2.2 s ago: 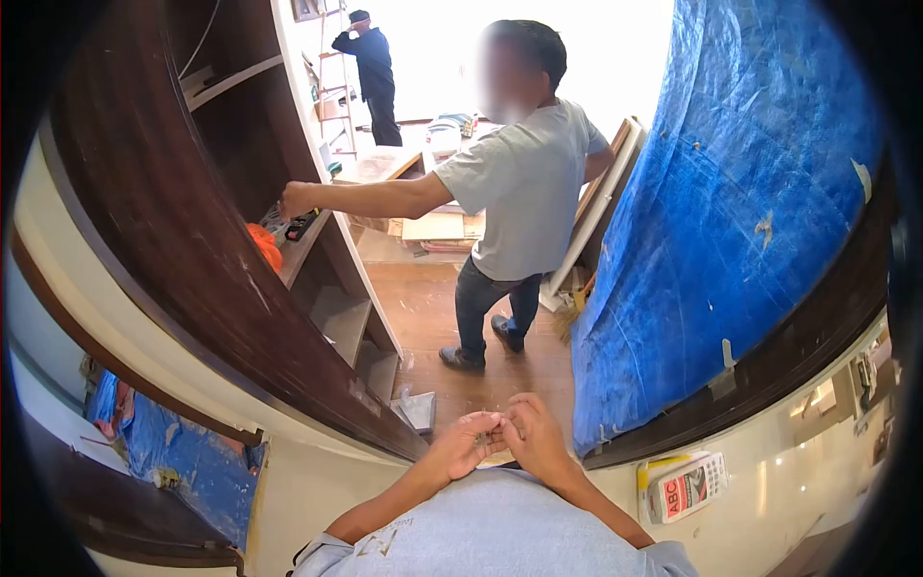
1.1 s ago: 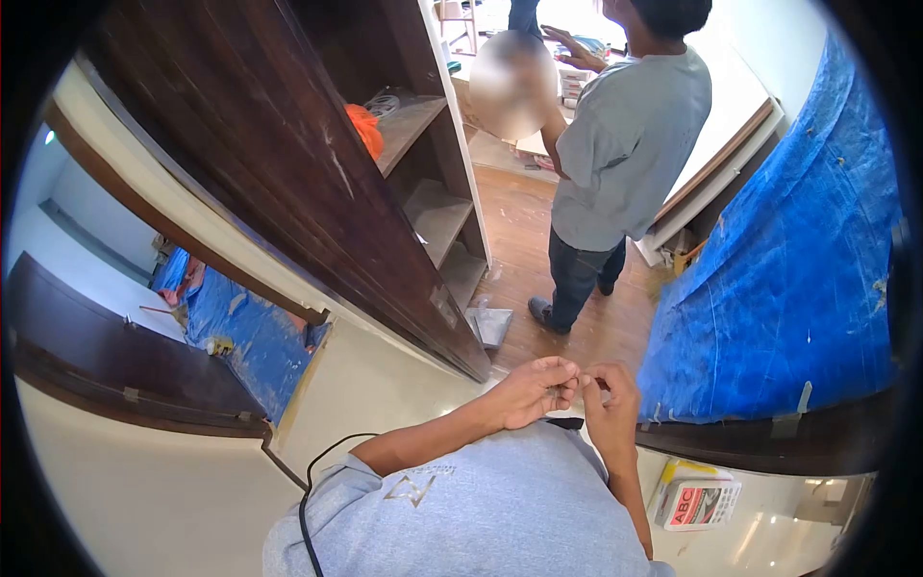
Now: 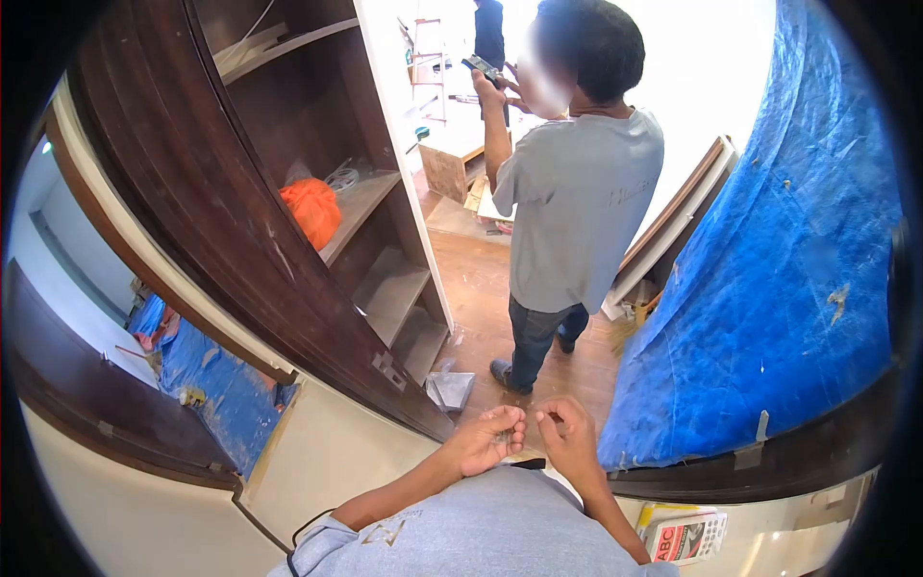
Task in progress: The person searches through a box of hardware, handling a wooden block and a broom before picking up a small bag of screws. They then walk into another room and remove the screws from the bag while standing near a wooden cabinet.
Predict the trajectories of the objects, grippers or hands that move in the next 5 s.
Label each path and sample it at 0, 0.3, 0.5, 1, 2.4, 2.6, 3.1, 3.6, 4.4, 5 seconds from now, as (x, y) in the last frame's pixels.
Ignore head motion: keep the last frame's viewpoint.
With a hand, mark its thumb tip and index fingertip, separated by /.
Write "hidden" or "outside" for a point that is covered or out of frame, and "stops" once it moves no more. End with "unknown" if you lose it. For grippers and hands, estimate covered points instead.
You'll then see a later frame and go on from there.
bunch of small metal screws: (503, 437) (500, 437) (493, 436) (484, 434) (469, 435) (465, 436) (474, 442) (541, 458) hidden hidden
left hand: (513, 407)/(518, 412) (512, 409)/(516, 414) (507, 409)/(513, 414) (500, 410)/(504, 415) (481, 406)/(488, 410) (481, 409)/(486, 413) (494, 416)/(496, 422) (554, 430)/(557, 435) (565, 494)/(555, 498) (432, 493)/(433, 501)
right hand: (543, 411)/(543, 409) (537, 413)/(539, 409) (530, 416)/(532, 413) (516, 425)/(517, 423) (493, 423)/(495, 420) (490, 426)/(491, 423) (505, 429)/(505, 428) (573, 437)/(573, 436) (584, 439)/(583, 436) (524, 455)/(524, 449)

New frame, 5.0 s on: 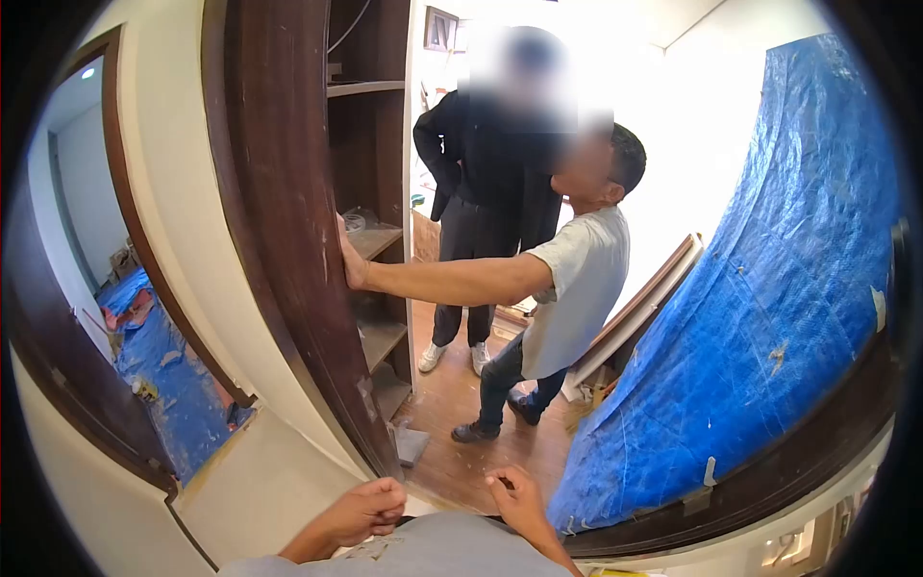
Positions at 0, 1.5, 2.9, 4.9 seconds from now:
bunch of small metal screws: hidden (520, 503) (577, 493) hidden
left hand: (406, 493)/(405, 503) (529, 476)/(532, 485) (596, 473)/(595, 477) (381, 282)/(377, 279)
right hand: (488, 478)/(488, 474) (540, 489)/(543, 486) (607, 489)/(605, 488) (602, 374)/(602, 377)

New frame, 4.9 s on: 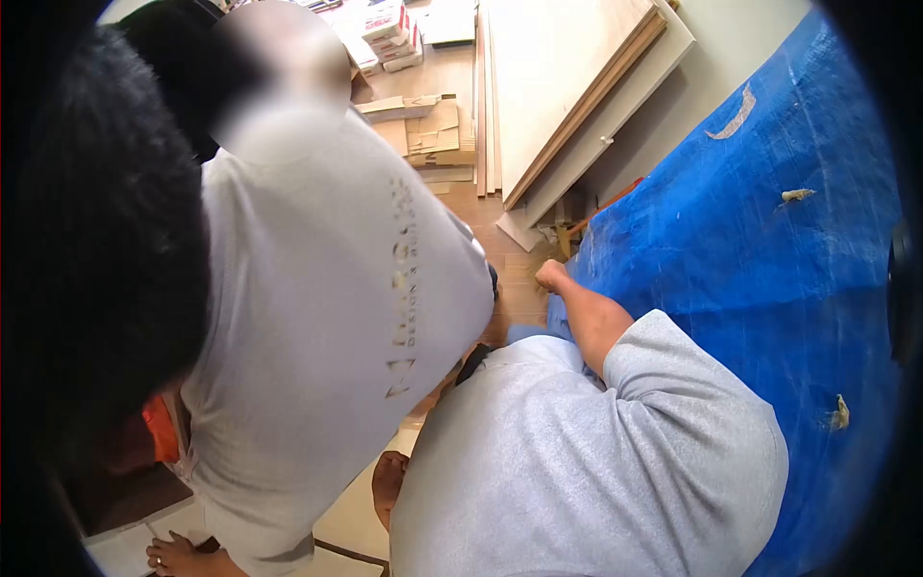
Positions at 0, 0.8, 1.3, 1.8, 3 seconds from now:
left hand: (198, 523)/(196, 533) (396, 338)/(398, 347) (404, 198)/(407, 203) (364, 71)/(368, 71) outside
right hand: (543, 276)/(545, 278) (531, 177)/(534, 178) (527, 106)/(530, 110) (543, 114)/(547, 119) (480, 4)/(482, 4)

